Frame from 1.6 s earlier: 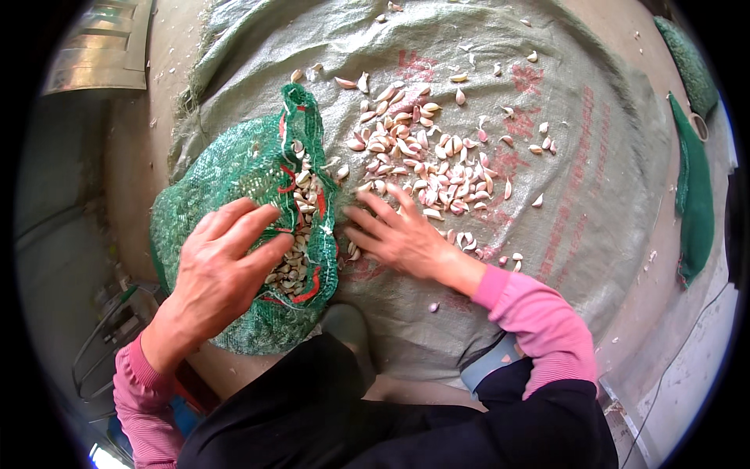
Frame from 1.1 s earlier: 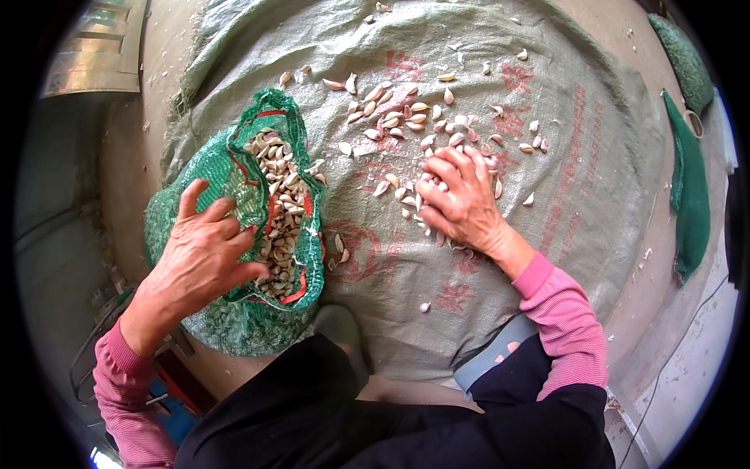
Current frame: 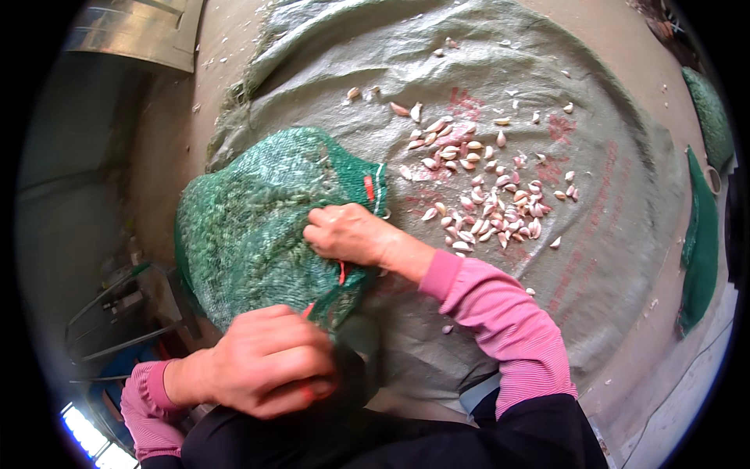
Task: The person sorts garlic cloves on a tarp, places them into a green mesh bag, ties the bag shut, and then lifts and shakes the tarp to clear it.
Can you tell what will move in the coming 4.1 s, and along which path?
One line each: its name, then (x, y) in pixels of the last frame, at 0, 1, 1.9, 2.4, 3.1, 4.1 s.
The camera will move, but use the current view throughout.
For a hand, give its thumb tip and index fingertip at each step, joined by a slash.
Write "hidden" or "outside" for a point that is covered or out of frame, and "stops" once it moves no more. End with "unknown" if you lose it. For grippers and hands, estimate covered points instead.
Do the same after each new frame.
green mesh bag with red drawstring: (279, 229) (288, 231) (288, 237) (287, 238) (315, 255) (282, 222)
pile of garlic cloves: (483, 188) (483, 188) (476, 185) (470, 196) (474, 211) (488, 202)
left hand: (318, 390)/(325, 371) (320, 254)/(328, 220) (264, 270)/(280, 254) (233, 268)/(243, 255) (431, 57)/(435, 51) (336, 266)/(343, 239)
right hand: (317, 241)/(322, 237) (410, 235)/(402, 212) (420, 184)/(423, 175) (407, 142)/(407, 134) (559, 77)/(553, 68) (423, 220)/(423, 205)

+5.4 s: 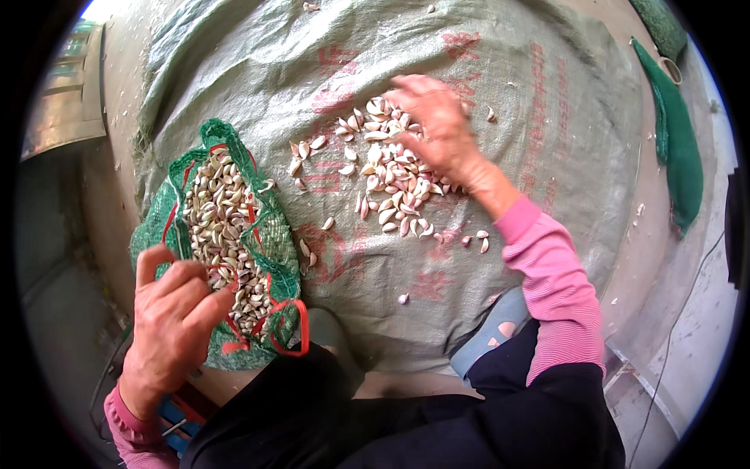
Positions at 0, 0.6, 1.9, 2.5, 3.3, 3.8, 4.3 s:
green mesh bag with red drawstring: (217, 246) (206, 264) (200, 264) (196, 259) (202, 264) stops
pile of garlic cloves: (393, 158) (383, 169) (336, 157) (354, 159) (356, 182) (380, 180) (380, 180)
left hand: (220, 307)/(224, 296) (217, 364)/(211, 349) (226, 346)/(224, 339) (210, 348)/(208, 341) (210, 341)/(211, 334) (169, 338)/(167, 335) (169, 338)/(166, 330)
right hand: (388, 140)/(390, 98) (323, 206)/(312, 200) (295, 203)/(306, 200) (369, 190)/(380, 126) (294, 213)/(283, 204) (325, 259)/(323, 250) (266, 198)/(256, 177)

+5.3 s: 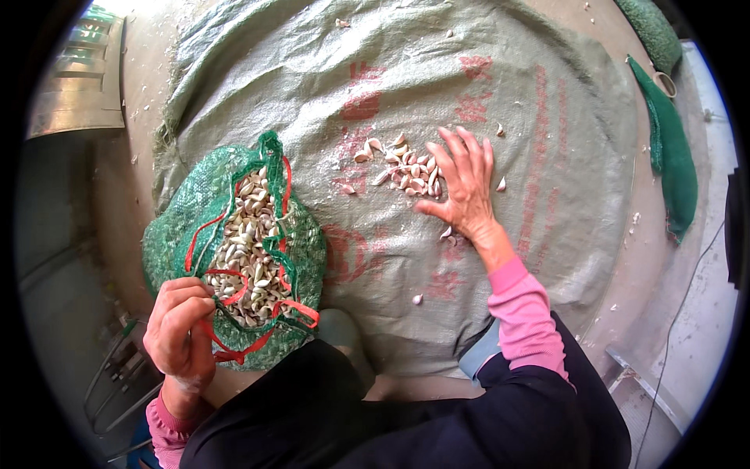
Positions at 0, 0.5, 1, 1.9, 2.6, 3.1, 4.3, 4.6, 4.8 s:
green mesh bag with red drawstring: (234, 252) (239, 250) (239, 250) (234, 240) (250, 234) (257, 232) (185, 288) (180, 296) (158, 316)
pile of garlic cloves: (407, 168) (373, 171) (402, 182) (351, 175) (299, 231) hidden hidden hidden hidden
left hand: (202, 308)/(207, 299) (219, 305)/(226, 299) (230, 312)/(238, 306) (247, 310)/(259, 298) (222, 306)/(222, 300) (273, 310)/(283, 291) (228, 430)/(215, 421) (245, 463)/(238, 459) outside
right hand: (405, 205)/(422, 142) (360, 169)/(361, 163) (431, 225)/(471, 190) (348, 208)/(341, 172) (301, 264)/(307, 259) (428, 306)/(422, 300) (275, 275)/(293, 279) (279, 325)/(295, 327) (257, 376)/(276, 377)

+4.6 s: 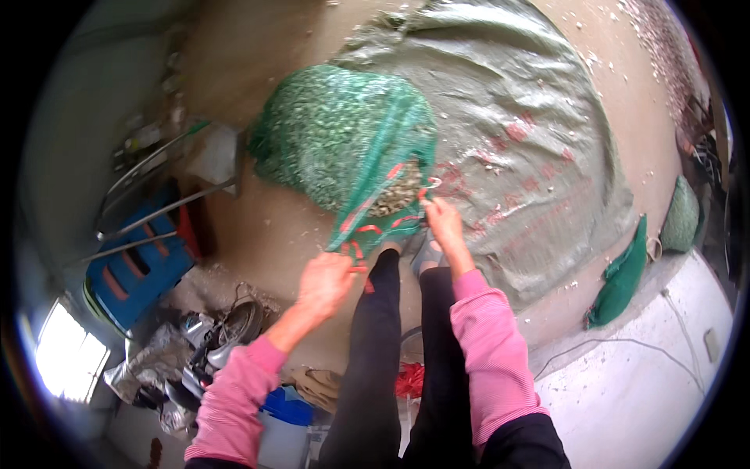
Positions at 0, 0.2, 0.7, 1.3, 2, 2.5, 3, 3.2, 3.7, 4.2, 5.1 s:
green mesh bag with red drawstring: (346, 143) (333, 151) (305, 161) (111, 326) (176, 264) (162, 295) (201, 291) (215, 280) (245, 251) stops
grey-green woven tarp with red print: (498, 141) (498, 141) (498, 141) (498, 141) (498, 141) (498, 141) (498, 141) (498, 141) (498, 141) (457, 170) (456, 162)
left hand: (354, 279)/(349, 275) (367, 319)/(362, 314) (347, 317)/(344, 315) (140, 417)/(140, 418) (207, 346)/(209, 333) (143, 386)/(148, 379) (192, 377)/(192, 372) (174, 351)/(168, 338) (324, 238)/(319, 233) (344, 181)/(334, 175) (473, 191)/(486, 181)
right hand: (421, 202)/(421, 206) (419, 225)/(418, 229) (415, 216)/(409, 221) (165, 455)/(180, 464) (223, 331)/(187, 300) (153, 370)/(149, 365) (195, 362)/(189, 350) (289, 317)/(297, 309) (422, 318)/(426, 318) (473, 293)/(473, 292) (485, 218)/(492, 212)

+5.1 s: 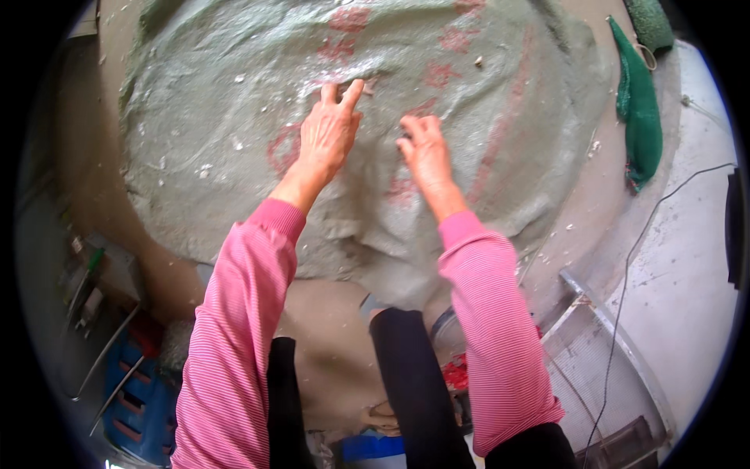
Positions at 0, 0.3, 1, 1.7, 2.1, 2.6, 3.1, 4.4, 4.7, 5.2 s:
green mesh bag with red drawstring: (176, 348) (176, 348) (176, 348) (176, 348) (176, 348) (176, 348) (176, 348) (194, 381) (198, 395) (203, 393)
left hand: (350, 119)/(355, 92) (356, 103)/(363, 94) (339, 148)/(346, 144) (237, 312)/(252, 314) (258, 346)/(271, 355) (403, 247)/(421, 246) (194, 226)/(215, 210) (212, 393)/(213, 394) (233, 433)/(235, 434) (219, 412)/(218, 408)
right hand: (402, 142)/(404, 126) (424, 117)/(425, 107) (354, 161)/(351, 153) (287, 48)/(309, 71) (449, 37)/(449, 27) outside (178, 26)/(162, 21) (196, 399)/(187, 380) (189, 410)/(195, 401) (195, 422)/(198, 419)

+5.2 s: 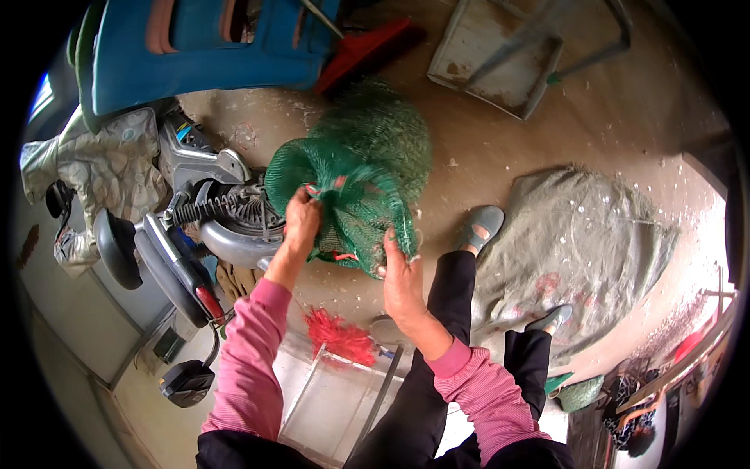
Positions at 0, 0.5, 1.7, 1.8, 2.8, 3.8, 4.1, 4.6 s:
green mesh bag with red drawstring: (352, 176) (358, 165) (350, 155) (362, 156) (403, 211) stops
grey-green woven tarp with red print: (571, 258) (571, 258) (571, 258) (571, 258) (541, 303) (551, 301) (616, 350) (561, 360)
left hand: (315, 194)/(318, 189) (334, 182)/(333, 153) (297, 186)/(304, 182) (302, 186)/(310, 183) (516, 260)/(485, 242) (597, 291)/(593, 283) unknown
right hand: (380, 239)/(374, 233) (392, 255)/(394, 238) (442, 261)/(442, 250) (447, 257)/(448, 248) (456, 399)/(464, 382) (481, 384)/(486, 374) outside (453, 441)/(456, 434)

